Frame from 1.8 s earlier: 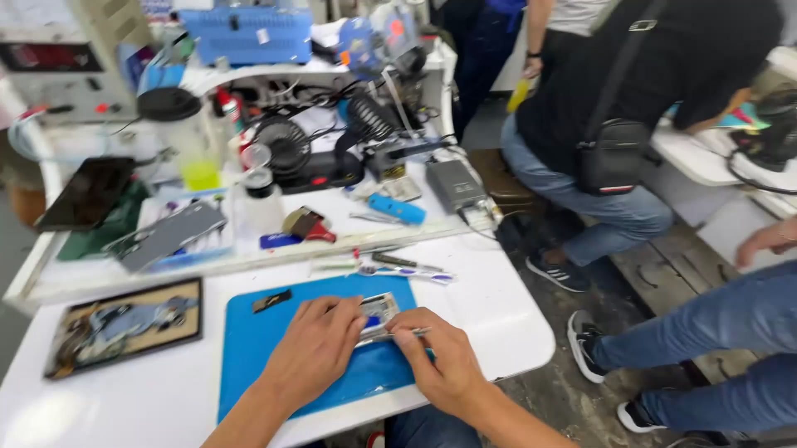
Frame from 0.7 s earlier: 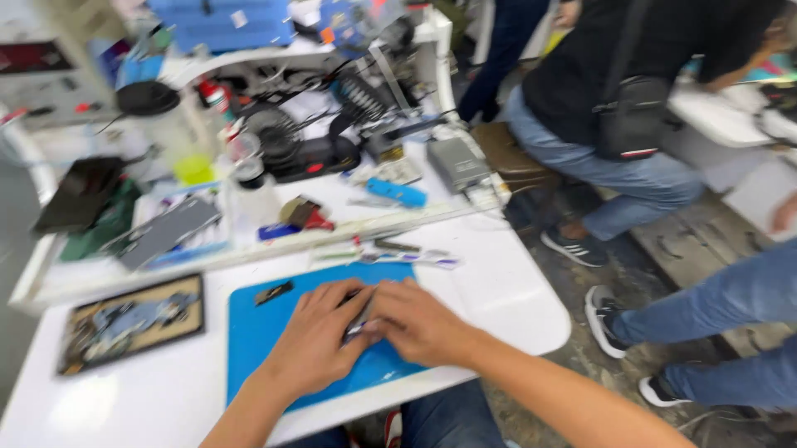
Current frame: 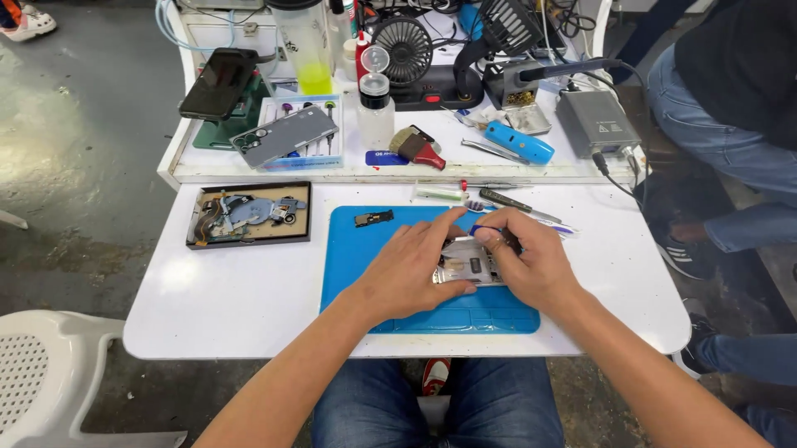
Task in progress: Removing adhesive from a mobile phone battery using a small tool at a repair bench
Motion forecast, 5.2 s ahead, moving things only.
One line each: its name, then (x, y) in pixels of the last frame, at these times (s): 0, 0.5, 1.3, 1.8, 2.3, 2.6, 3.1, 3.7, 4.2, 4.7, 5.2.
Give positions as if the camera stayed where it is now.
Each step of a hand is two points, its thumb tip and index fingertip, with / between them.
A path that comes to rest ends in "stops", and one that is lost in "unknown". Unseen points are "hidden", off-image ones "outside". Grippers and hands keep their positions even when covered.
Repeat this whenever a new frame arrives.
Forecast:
silver phone battery: (489, 236) (469, 237) (468, 259) (490, 283) (626, 312) (549, 247) (505, 199) (494, 208) (496, 212) (493, 211) (490, 201)
perforated metal tweezers: hidden hidden (472, 267) (488, 301) (649, 300) (578, 228) (530, 178) (522, 184) (527, 186) (527, 188) (510, 180)
left hand: (465, 288)/(464, 209) (470, 294)/(441, 191) (464, 290)/(458, 233) (466, 292)/(462, 240) (466, 294)/(463, 232) (525, 311)/(508, 195) (487, 187)/(493, 172) (482, 194)/(487, 185) (489, 204)/(494, 189) (510, 215)/(510, 201) (486, 195)/(490, 172)
right hand: (480, 230)/(478, 238) (464, 253)/(456, 230) (489, 275)/(483, 268) (512, 315)/(500, 301) (609, 298)/(617, 286) (549, 223)/(560, 235) (509, 173)/(515, 178) (501, 180)/(505, 188) (500, 167)/(502, 187) (499, 162)/(495, 193) (539, 155)/(500, 182)

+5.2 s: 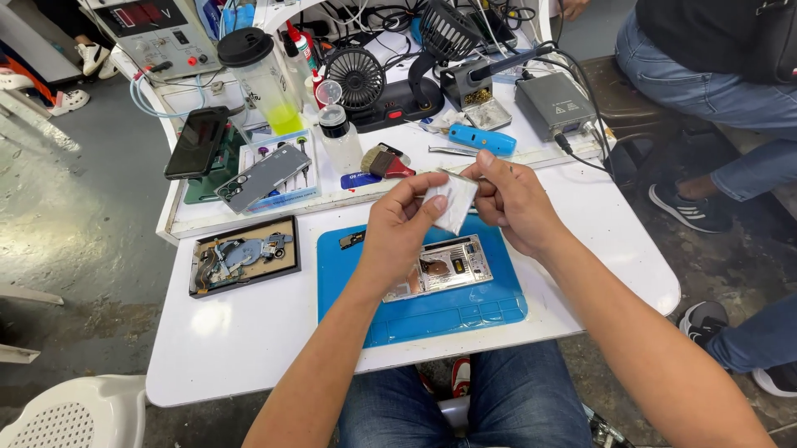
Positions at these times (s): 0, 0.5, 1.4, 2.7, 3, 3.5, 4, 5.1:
silver phone battery: (451, 202) (443, 192) (461, 226) (423, 183) (422, 183) (442, 200) (368, 164) (352, 123)
opened silver phone chassis: (438, 268) (438, 268) (438, 268) (438, 268) (438, 268) (438, 268) (428, 268) (261, 257)
perforated metal tweezers: (466, 178) (489, 186) (499, 187) (482, 182) (485, 188) (480, 199) hidden (478, 225)
left hand: (443, 197)/(445, 175) (442, 199)/(428, 162) (459, 219)/(471, 212) (433, 188)/(415, 176) (430, 189)/(414, 178) (447, 204)/(437, 184) (376, 167)/(375, 156) (355, 139)/(344, 107)
right hand: (485, 150)/(459, 182) (458, 178)/(462, 178) (466, 202)/(467, 200) (463, 172)/(461, 178) (462, 173)/(460, 178) (469, 208)/(440, 209) (440, 254)/(443, 227) (283, 255)/(268, 219)

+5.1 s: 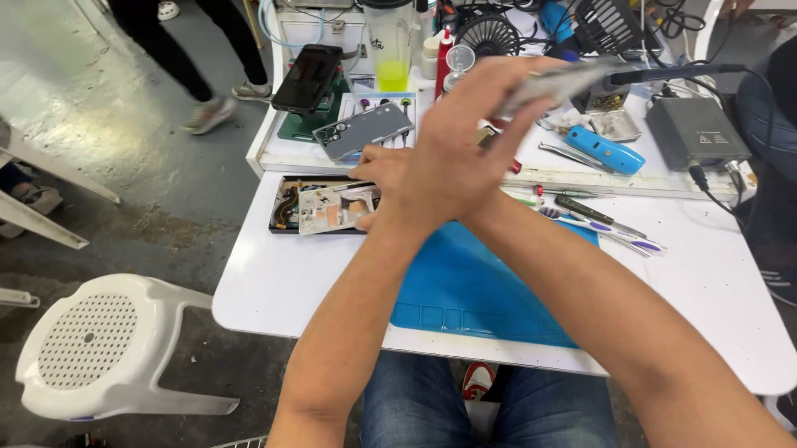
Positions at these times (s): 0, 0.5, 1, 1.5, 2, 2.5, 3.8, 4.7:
silver phone battery: (554, 87) (481, 73) (585, 121) (512, 96) (557, 160) (582, 187) (584, 210) (525, 266)
small black phone component: hidden (449, 211) (344, 177) hidden hidden hidden hidden hidden
dark-handled knife: (588, 212) (588, 212) (588, 212) (588, 212) (588, 212) hidden hidden (611, 223)
perforated metal tweezers: (619, 240) (619, 240) (619, 240) (619, 240) (607, 247) (631, 256) stops
left hand: (547, 107)/(555, 66) (482, 92)/(475, 65) (553, 132)/(561, 118) (471, 124)/(488, 93) (570, 168)/(555, 151) (588, 186)/(565, 139) (579, 237)/(598, 182) (523, 287)/(527, 246)
right hand: (379, 212)/(367, 171) (446, 224)/(430, 200) (340, 180)/(349, 173) (449, 158)/(427, 143) (612, 247)/(604, 238) (594, 204)/(597, 192) (633, 189)/(606, 188) (609, 248)/(605, 226)

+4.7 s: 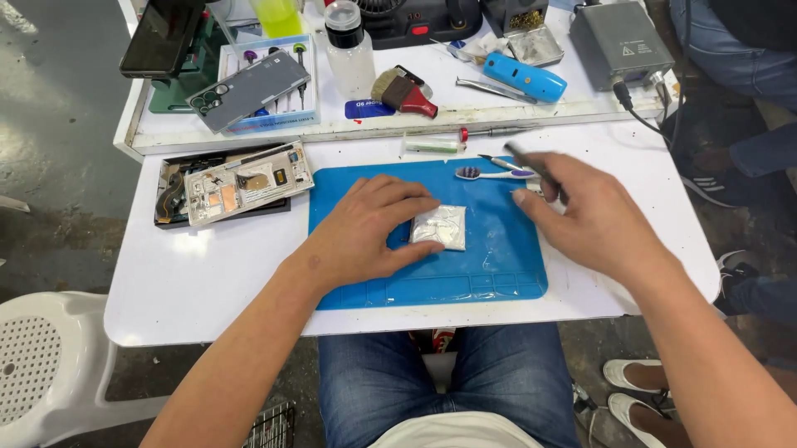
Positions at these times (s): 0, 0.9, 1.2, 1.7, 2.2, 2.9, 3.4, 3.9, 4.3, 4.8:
silver phone battery: (438, 228) (444, 212) (426, 229) (419, 222) stops
blue rotary glue remover tool: (524, 77) (524, 77) (519, 77) (550, 95) (573, 250) (551, 253) (543, 254) (549, 249) (542, 255) (538, 254)
dark-handled knife: (529, 164) (480, 193) (490, 193) stops
left hand: (437, 252)/(439, 205) (429, 222)/(444, 168) (427, 203)/(443, 202) (418, 189)/(434, 177) (431, 253)/(436, 193) (428, 255)/(443, 195) (427, 254)/(441, 205) stops
right hand: (523, 195)/(520, 170) (465, 212)/(455, 201) (516, 85)/(525, 76) (538, 122)/(556, 80) (550, 262)/(547, 216) (523, 264)/(530, 219) (519, 260)/(525, 224) (526, 254)/(538, 216) (519, 263)/(525, 222) (517, 264)/(524, 217)

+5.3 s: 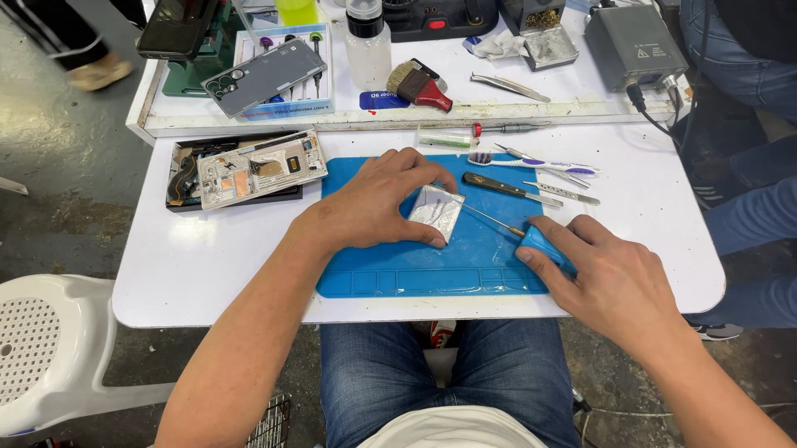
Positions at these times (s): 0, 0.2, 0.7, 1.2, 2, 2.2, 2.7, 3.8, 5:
right hand: (528, 260)/(534, 216) (530, 258)/(538, 213) (528, 260)/(534, 216) (536, 244)/(550, 208) (538, 253)/(549, 214) (535, 265)/(544, 220) (531, 267)/(540, 222) (528, 263)/(533, 220) (527, 263)/(529, 219)

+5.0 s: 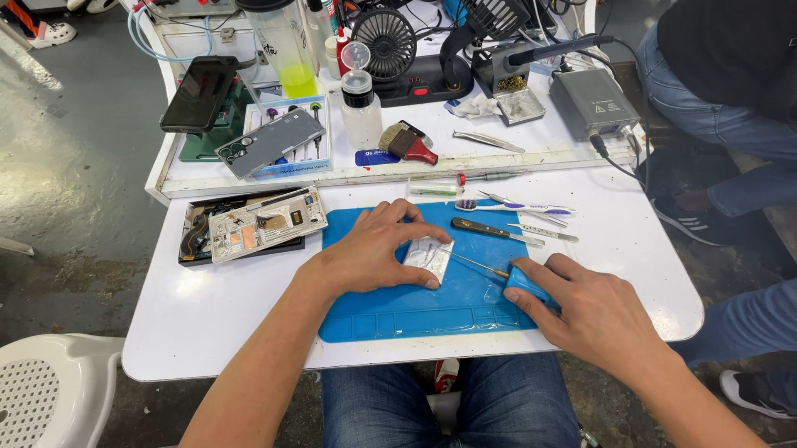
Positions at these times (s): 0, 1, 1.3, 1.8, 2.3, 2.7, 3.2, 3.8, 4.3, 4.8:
blue rotary glue remover tool: (532, 290) (538, 297) (536, 298) (538, 301) (537, 300) (540, 301) (543, 327) (585, 371) hidden hidden
left hand: (437, 286)/(451, 244) (436, 286)/(450, 244) (435, 284)/(451, 244) (431, 282)/(452, 242) (427, 281)/(450, 243) (426, 283)/(450, 243) (427, 284)/(450, 243) (457, 316)/(466, 282) outside outside
right hand: (514, 299)/(513, 258) (523, 311)/(517, 270) (524, 313)/(516, 271) (526, 317)/(516, 276) (524, 315)/(517, 272) (528, 318)/(521, 274) (529, 344)/(527, 295) (563, 376)/(551, 330) outside outside

